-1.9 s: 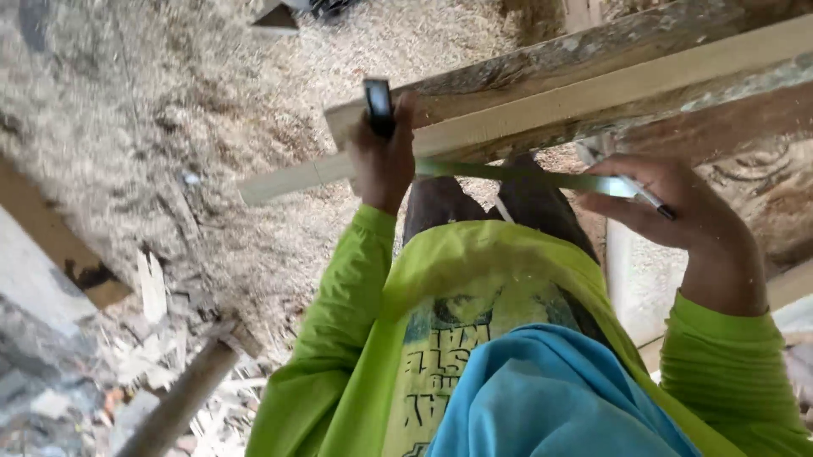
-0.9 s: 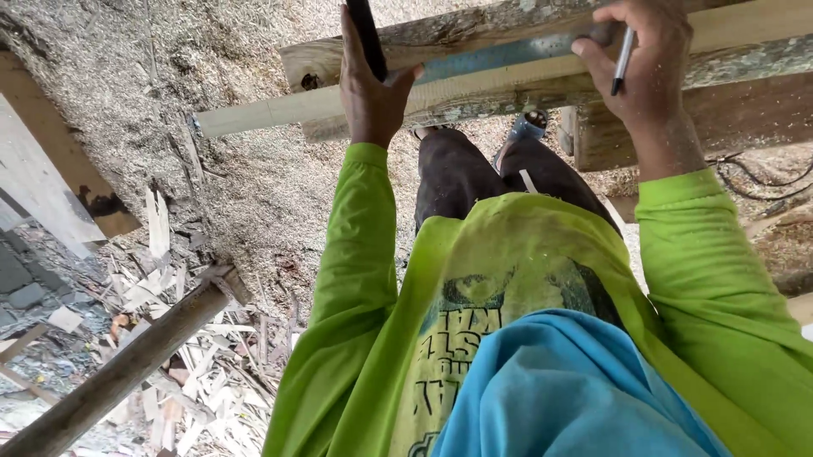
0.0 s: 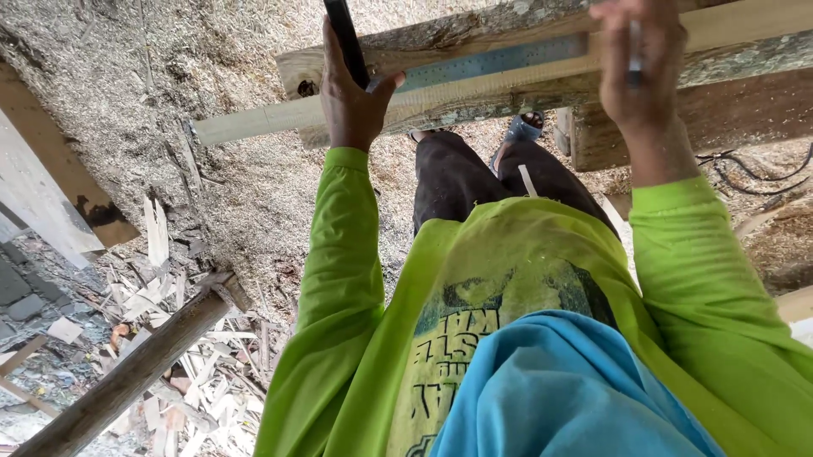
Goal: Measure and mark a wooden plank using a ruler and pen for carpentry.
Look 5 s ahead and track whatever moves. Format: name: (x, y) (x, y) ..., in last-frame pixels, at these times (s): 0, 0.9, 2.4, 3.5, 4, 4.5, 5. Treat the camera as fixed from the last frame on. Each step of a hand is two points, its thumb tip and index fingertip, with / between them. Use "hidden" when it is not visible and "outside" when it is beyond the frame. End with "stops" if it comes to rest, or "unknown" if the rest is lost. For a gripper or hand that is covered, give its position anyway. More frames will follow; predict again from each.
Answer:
metal try square with black handle: (457, 69) (466, 62) (507, 64) (523, 50) (519, 55) (597, 41) (541, 40)
white pen with black tip: (634, 51) (627, 87) (557, 108) (637, 102) (586, 150) (696, 66) (610, 90)
left hand: (401, 72)/(327, 15) (402, 71)/(328, 12) (504, 152)/(496, 89) (505, 137)/(524, 94) (502, 137)/(522, 91) (574, 115)/(599, 66) (523, 130)/(548, 84)
right hand: (603, 36)/(601, 24) (609, 62)/(606, 61) (519, 109)/(522, 129) (622, 83)/(591, 101) (557, 131)/(558, 128) (685, 44)/(669, 45) (590, 78)/(587, 67)

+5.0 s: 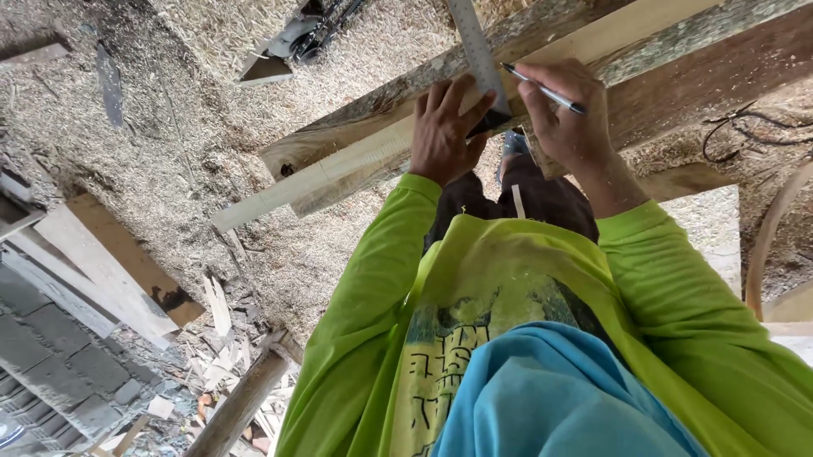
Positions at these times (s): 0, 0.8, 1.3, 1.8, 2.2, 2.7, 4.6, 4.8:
metal try square with black handle: (480, 57) (496, 68) (489, 89) (426, 89) (419, 73) (421, 71) (380, 101) (381, 100)
white pen with black tip: (545, 90) (539, 110) (620, 48) (540, 16) outside hidden (424, 89) (427, 87)
left hand: (486, 139)/(495, 95) (497, 150)/(504, 106) (459, 123)/(458, 88) (374, 96)/(327, 77) (375, 90)/(323, 71) (375, 90)/(336, 83) (359, 99)/(341, 104) (361, 99)/(342, 105)
right hand: (522, 84)/(519, 73) (514, 125)/(524, 128) (569, 73)/(564, 49) (514, 45)/(526, 44) (537, 27)/(552, 5) (545, 21)/(563, 14) (387, 96)/(385, 100) (391, 99)/(396, 98)

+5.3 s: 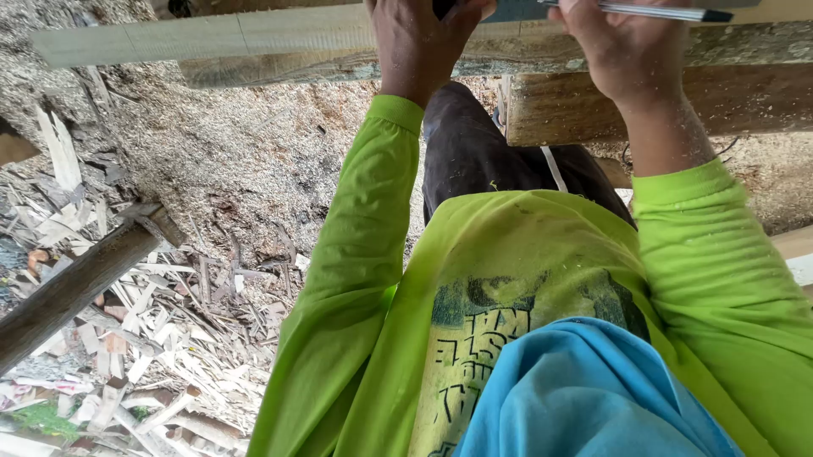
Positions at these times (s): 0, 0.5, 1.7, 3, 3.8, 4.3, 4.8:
metal try square with black handle: hidden hidden (565, 13) (617, 43) (559, 25) (555, 26) (553, 28)
white pen with black tip: (642, 10) hidden (773, 65) outside outside (775, 31) (772, 30)
right hand: (585, 2)/(571, 4) (800, 12)/(768, 19) (763, 25)/(758, 22) outside/(800, 26) (750, 14)/outside (718, 11)/(733, 3) (719, 11)/(735, 2)

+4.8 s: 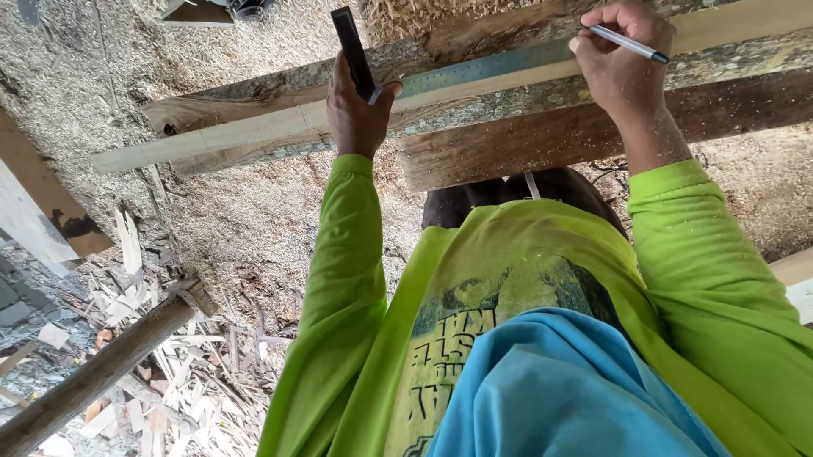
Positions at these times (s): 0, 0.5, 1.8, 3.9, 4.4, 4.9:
metal try square with black handle: (457, 74) (455, 78) (456, 83) (534, 39) (535, 39) (532, 52)
white pen with black tip: (625, 42) (622, 49) (630, 90) hidden (781, 32) (725, 66)
left hand: (399, 85)/(347, 46) (398, 88)/(349, 49) (396, 90)/(344, 51) (471, 52)/(414, 7) (471, 52)/(412, 8) (465, 66)/(403, 21)
right hand: (580, 35)/(586, 28) (580, 36)/(586, 32) (604, 54)/(595, 48) unknown

